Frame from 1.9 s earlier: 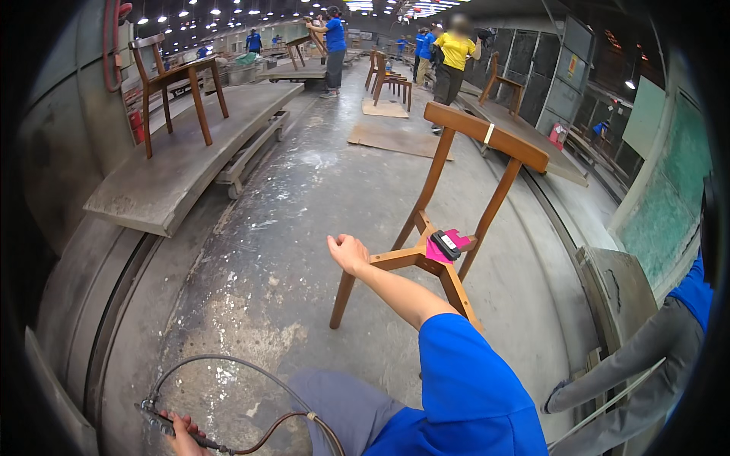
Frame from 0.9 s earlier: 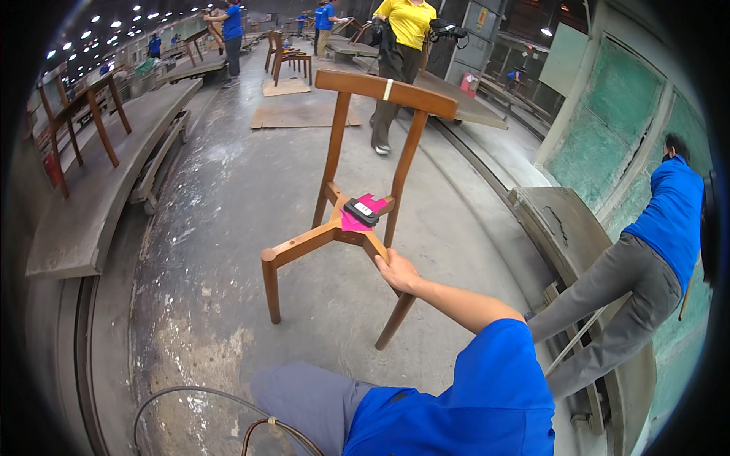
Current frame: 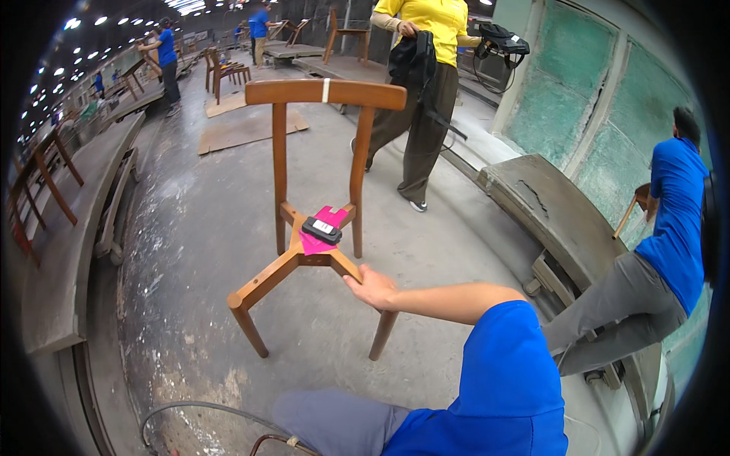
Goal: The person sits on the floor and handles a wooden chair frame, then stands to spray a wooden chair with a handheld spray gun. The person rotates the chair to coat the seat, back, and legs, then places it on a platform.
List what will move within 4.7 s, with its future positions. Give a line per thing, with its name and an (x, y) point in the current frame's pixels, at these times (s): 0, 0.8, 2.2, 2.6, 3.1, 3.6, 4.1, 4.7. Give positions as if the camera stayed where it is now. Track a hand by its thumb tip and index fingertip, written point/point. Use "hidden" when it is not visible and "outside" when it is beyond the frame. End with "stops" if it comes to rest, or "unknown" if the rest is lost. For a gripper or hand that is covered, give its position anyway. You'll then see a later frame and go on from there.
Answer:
metal spray gun with hose: hidden (164, 330) (219, 270) (219, 265) (222, 262) (222, 259) stops
left hand: outside (146, 320)/(162, 305) (205, 253)/(224, 255) (209, 250)/(225, 255) (215, 253)/(231, 258) (217, 250)/(231, 256) stops
right hand: (348, 279)/(362, 280) (348, 269)/(359, 269) (383, 362)/(393, 352) (367, 380)/(376, 372) (373, 375)/(379, 360) (531, 288)/(516, 282) (432, 307)/(418, 311) (433, 305)/(421, 308)

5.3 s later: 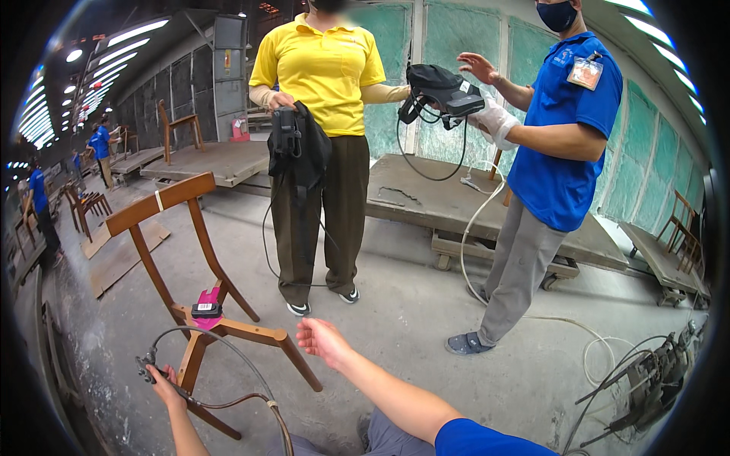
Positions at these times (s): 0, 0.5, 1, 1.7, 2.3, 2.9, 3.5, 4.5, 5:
right hand: (305, 320)/(299, 327) (307, 319)/(302, 326) (308, 316)/(303, 323) (310, 319)/(304, 326) (313, 313)/(309, 321) (317, 311)/(313, 318) (299, 320)/(295, 326) (302, 314)/(299, 320) (303, 316)/(299, 321)

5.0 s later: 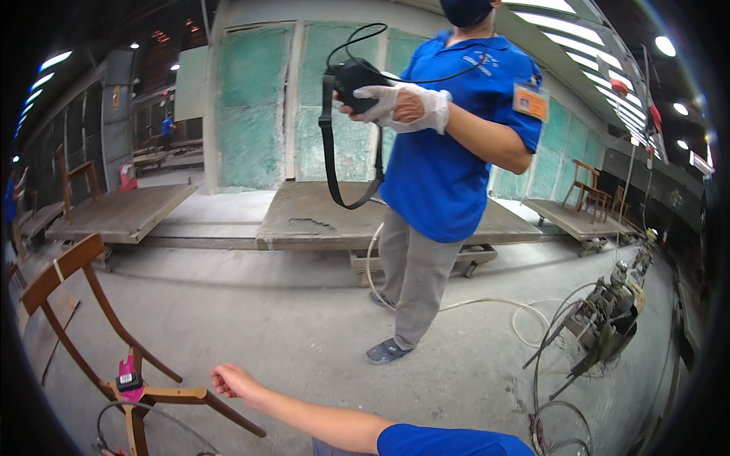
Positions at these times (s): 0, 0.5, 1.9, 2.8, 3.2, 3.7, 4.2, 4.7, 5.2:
metal spray gun with hose: hidden (113, 450) (110, 455) hidden hidden hidden outside hidden (661, 392)
right hand: (215, 368)/(214, 374) (228, 357)/(227, 364) (219, 369)/(217, 374) (425, 227)/(427, 215) (461, 326)/(461, 326) (436, 389)/(426, 390) outside (699, 243)/(694, 252) unknown

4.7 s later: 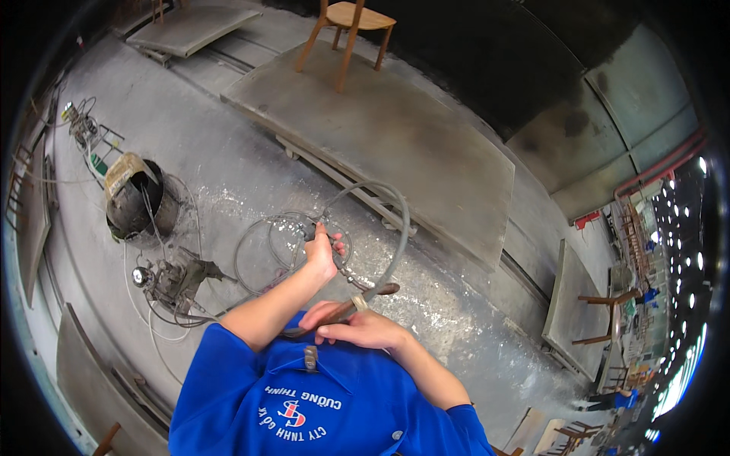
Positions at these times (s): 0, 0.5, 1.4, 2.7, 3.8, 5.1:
metal spray gun with hose: (321, 230) (322, 243) (439, 171) (414, 91) (396, 58) (415, 75)
wooden chair with seat: (354, 21) (354, 21) (354, 21) (361, 21) (350, 44) (358, 52)
left hand: (319, 223)/(330, 232) (339, 248)/(331, 250) (401, 160)/(403, 162) outside (340, 43)/(336, 40) (371, 58)/(373, 55)
right hand: (323, 334)/(308, 325) (425, 263)/(417, 244) (446, 164)/(426, 180) (420, 88)/(404, 97) (399, 52)/(386, 67) (419, 70)/(406, 83)

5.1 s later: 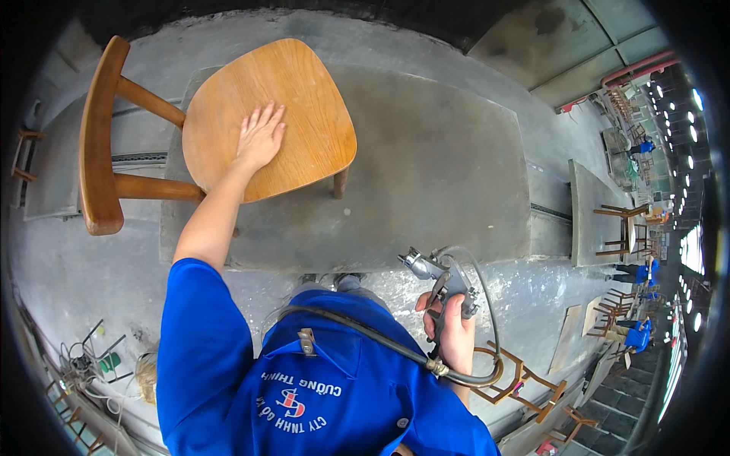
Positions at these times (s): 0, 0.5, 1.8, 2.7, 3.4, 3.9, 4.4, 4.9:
metal spray gun with hose: (445, 279) (440, 273) (430, 277) (421, 325) (515, 347) (524, 345) (507, 341) (510, 362)
wooden chair with seat: (251, 128) (251, 128) (251, 128) (287, 133) (276, 106) (262, 91) (255, 92) (228, 118)
left hand: (291, 126)/(290, 108) (312, 198)/(319, 175) (259, 137)/(249, 121) (188, 158)/(183, 146) (176, 79)/(176, 83) (155, 80)/(156, 81) (137, 98)/(137, 99) (120, 162)/(121, 160)
right hand: (461, 294)/(430, 296) (454, 284)/(419, 301) (443, 290)/(413, 295) (431, 338)/(401, 331) (525, 376)/(503, 346) (538, 379)/(522, 325) (524, 351)/(496, 343) (535, 372)/(500, 366)

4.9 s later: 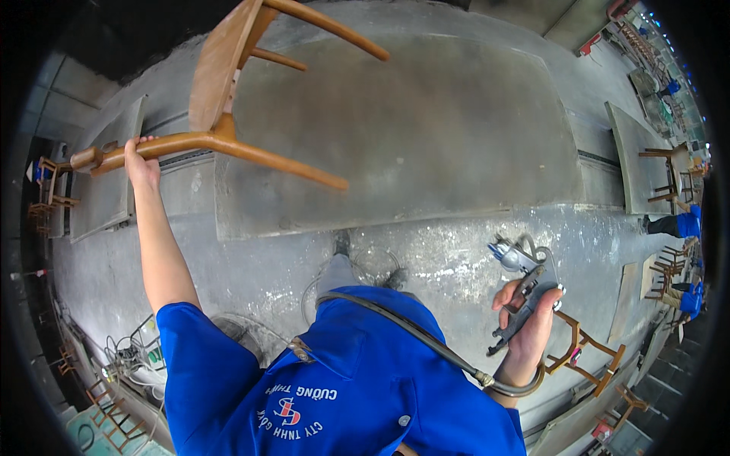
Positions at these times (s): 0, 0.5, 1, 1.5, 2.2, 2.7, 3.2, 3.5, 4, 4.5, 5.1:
metal spray gun with hose: (527, 279) (522, 297) (536, 322) (554, 327) (525, 346) (560, 387) (581, 333) (580, 285) (554, 267) (511, 187) (388, 73)
wooden chair with seat: (219, 91) (214, 93) (229, 83) (319, 58) (376, 53) (380, 46) (312, 81) (273, 62) (272, 49) (275, 42) (268, 41)
left hand: (136, 138)/(137, 137) (142, 140)/(144, 140) (166, 116)/(167, 118) (313, 64)/(300, 56) (230, 107)/(230, 103) (309, 31)/(304, 26) (249, 93)/(245, 94) (199, 39)/(195, 46) (237, 60)/(211, 70) (255, 83)/(223, 83) (277, 148)/(265, 144)
right hand: (564, 291)/(516, 288) (535, 302)/(510, 307) (567, 349)/(525, 339) (573, 350)/(539, 325) (540, 352)/(512, 352) (563, 429)/(561, 374) (591, 379)/(557, 343) (598, 333)/(564, 279) (577, 346)/(563, 237) (551, 250)/(513, 162) (397, 93)/(378, 83)

